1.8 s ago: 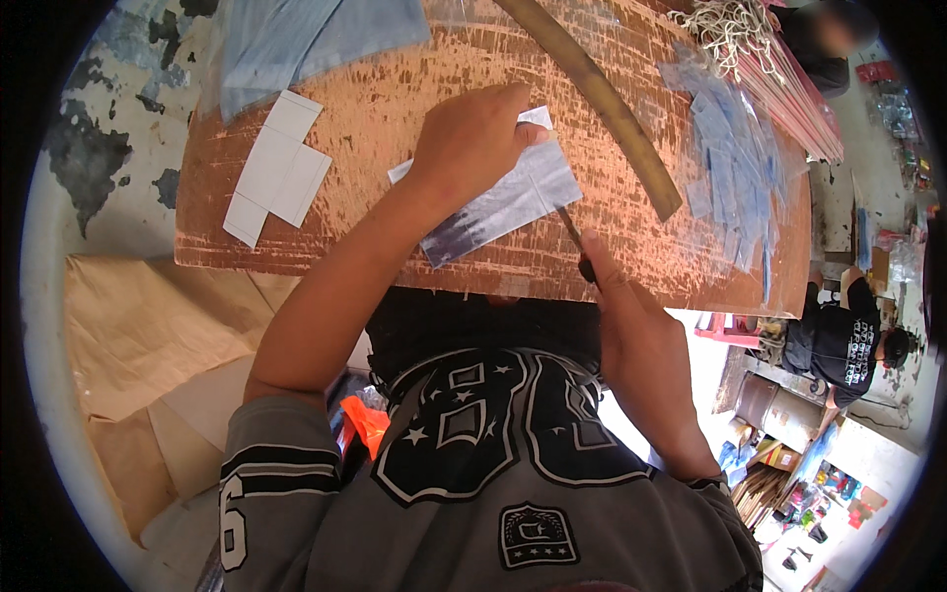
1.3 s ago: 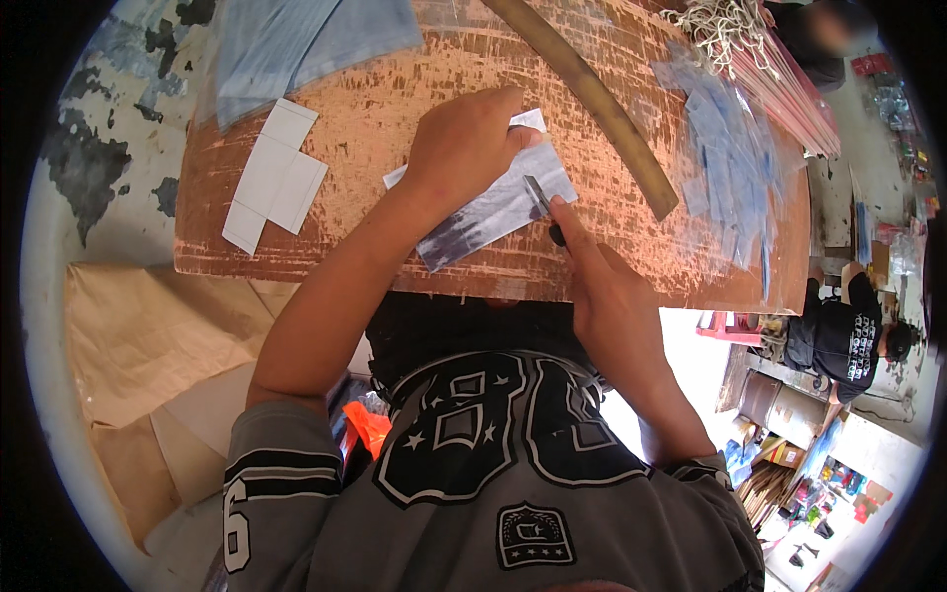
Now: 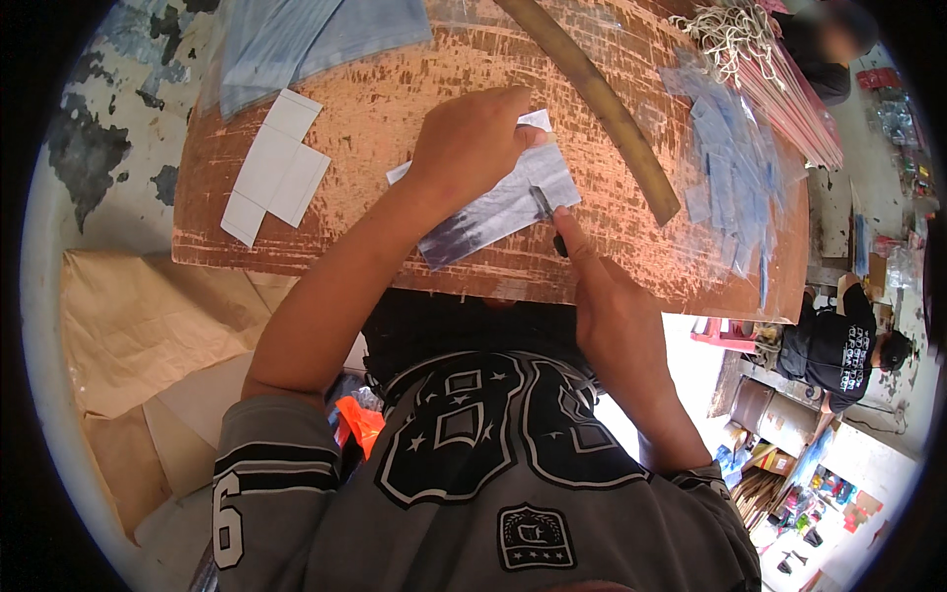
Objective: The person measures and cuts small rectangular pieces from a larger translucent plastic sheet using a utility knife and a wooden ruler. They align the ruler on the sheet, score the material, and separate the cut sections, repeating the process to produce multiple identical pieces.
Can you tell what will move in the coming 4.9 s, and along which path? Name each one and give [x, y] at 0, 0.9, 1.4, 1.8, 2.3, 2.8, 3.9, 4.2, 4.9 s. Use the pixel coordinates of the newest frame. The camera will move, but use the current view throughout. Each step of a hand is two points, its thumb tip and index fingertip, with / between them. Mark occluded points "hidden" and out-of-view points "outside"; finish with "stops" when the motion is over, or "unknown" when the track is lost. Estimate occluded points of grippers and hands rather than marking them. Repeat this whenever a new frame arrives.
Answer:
small rectangular stack of translucent plastic sheets: [484, 191] [480, 184] [482, 168] [528, 188] [537, 210] [537, 220] [557, 151] [554, 149] [547, 164]
red utility knife: [565, 240] [708, 205] [703, 171] [718, 188] stops
left hand: [538, 135]/[518, 119] [531, 133]/[502, 119] [530, 102]/[497, 111] [568, 114]/[537, 120] [579, 125]/[560, 136] [557, 134]/[557, 146] [550, 160]/[553, 144] [555, 169]/[557, 147] [509, 154]/[509, 132]
right hand: [586, 284]/[565, 213] [696, 232]/[713, 198] [702, 178]/[720, 157] [605, 215]/[582, 197] [609, 213]/[580, 217] [612, 211]/[588, 218] [606, 225]/[611, 213] [617, 220]/[618, 212] [616, 212]/[612, 206]

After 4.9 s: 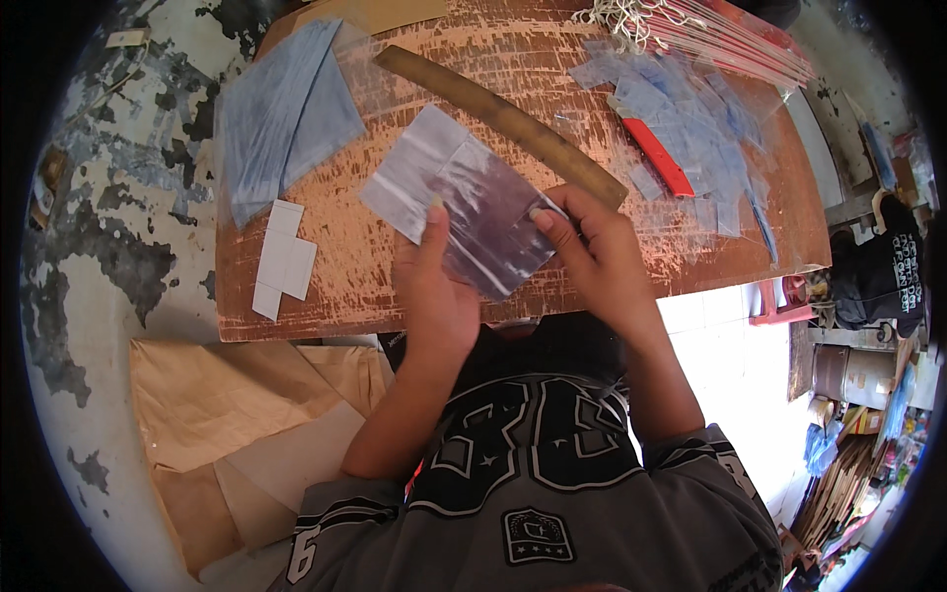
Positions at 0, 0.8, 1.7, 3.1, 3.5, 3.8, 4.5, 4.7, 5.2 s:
small rectangular stack of translucent plastic sheets: [463, 201] [469, 224] [470, 182] [466, 210] [468, 214] [467, 210] [472, 214] stops
left hand: [427, 205]/[433, 187] [445, 242]/[432, 207] [370, 141]/[363, 117] [448, 156]/[446, 180] [461, 168]/[450, 181] [462, 177]/[442, 163] [459, 179]/[439, 178] [467, 175]/[444, 170] [473, 175]/[452, 173]
right hand: [537, 220]/[537, 216] [541, 212]/[537, 191] [540, 218]/[529, 227] [468, 275]/[450, 284] [463, 273]/[447, 284] [463, 284]/[447, 279] [625, 199]/[622, 186] [660, 154]/[670, 132] [646, 167]/[632, 149]

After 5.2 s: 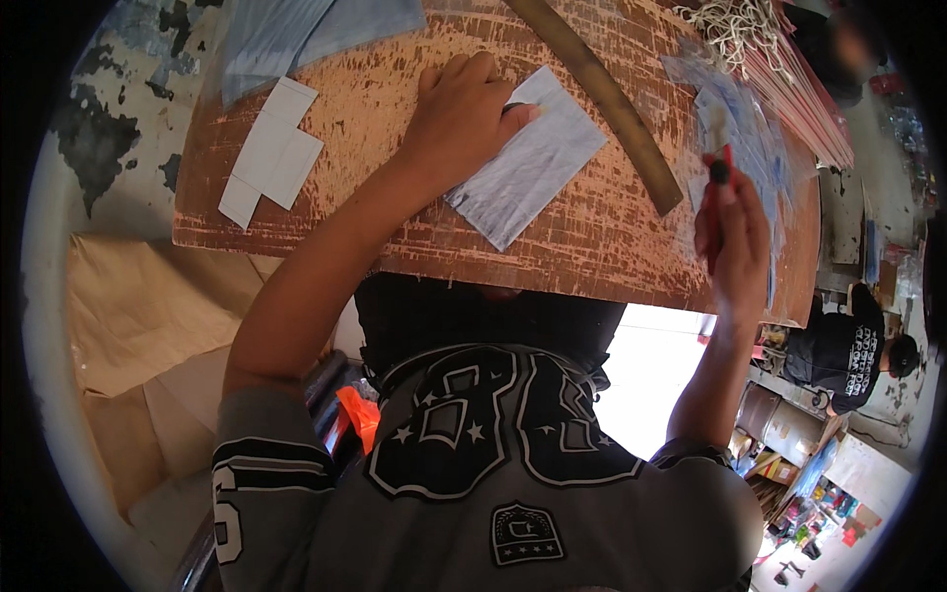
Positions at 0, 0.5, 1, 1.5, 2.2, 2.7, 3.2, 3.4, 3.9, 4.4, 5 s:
red utility knife: [721, 185] [557, 238] [559, 236] [559, 234] [566, 236] [574, 250] [587, 264] [591, 273] [566, 231] stops
right hand: [718, 187]/[704, 162] [578, 272]/[542, 205] [585, 266]/[542, 208] [586, 263]/[540, 202] [599, 268]/[540, 204] [606, 282]/[552, 216] [614, 294]/[565, 234] [617, 299]/[570, 240] [589, 263]/[551, 204] [584, 264]/[541, 206] [592, 264]/[542, 207]

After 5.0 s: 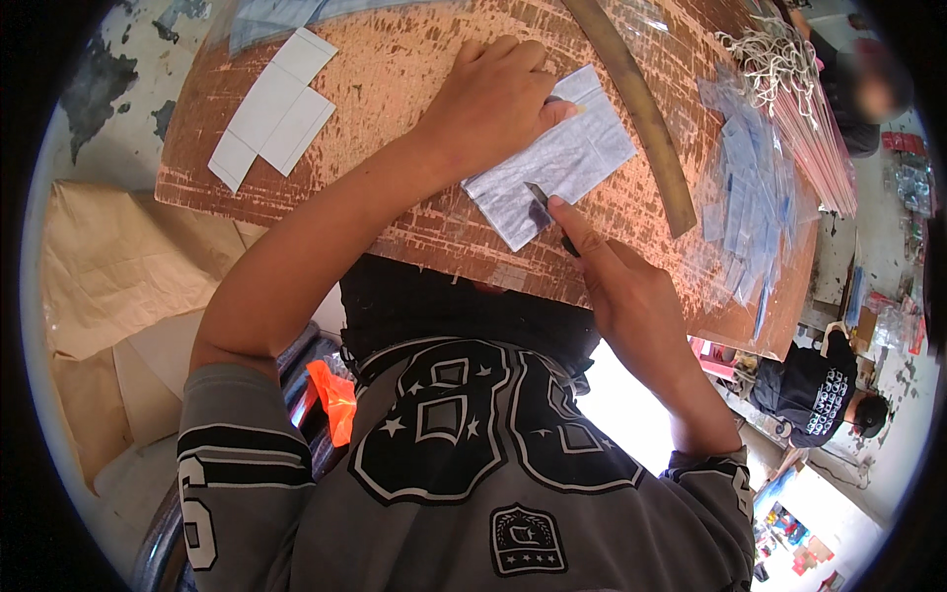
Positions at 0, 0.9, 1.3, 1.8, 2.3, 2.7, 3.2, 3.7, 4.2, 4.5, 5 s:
red utility knife: [574, 241] [579, 247] [582, 254] [591, 270] [597, 282] [589, 248] [574, 241] [575, 239] [587, 258] [597, 277] [587, 245]
right hand: [597, 275]/[559, 210] [601, 278]/[563, 215] [607, 292]/[568, 221] [614, 300]/[575, 238] [619, 308]/[583, 248] [606, 280]/[576, 217] [595, 276]/[555, 206] [596, 270]/[559, 208] [611, 293]/[569, 222] [616, 303]/[580, 243] [601, 276]/[576, 214]

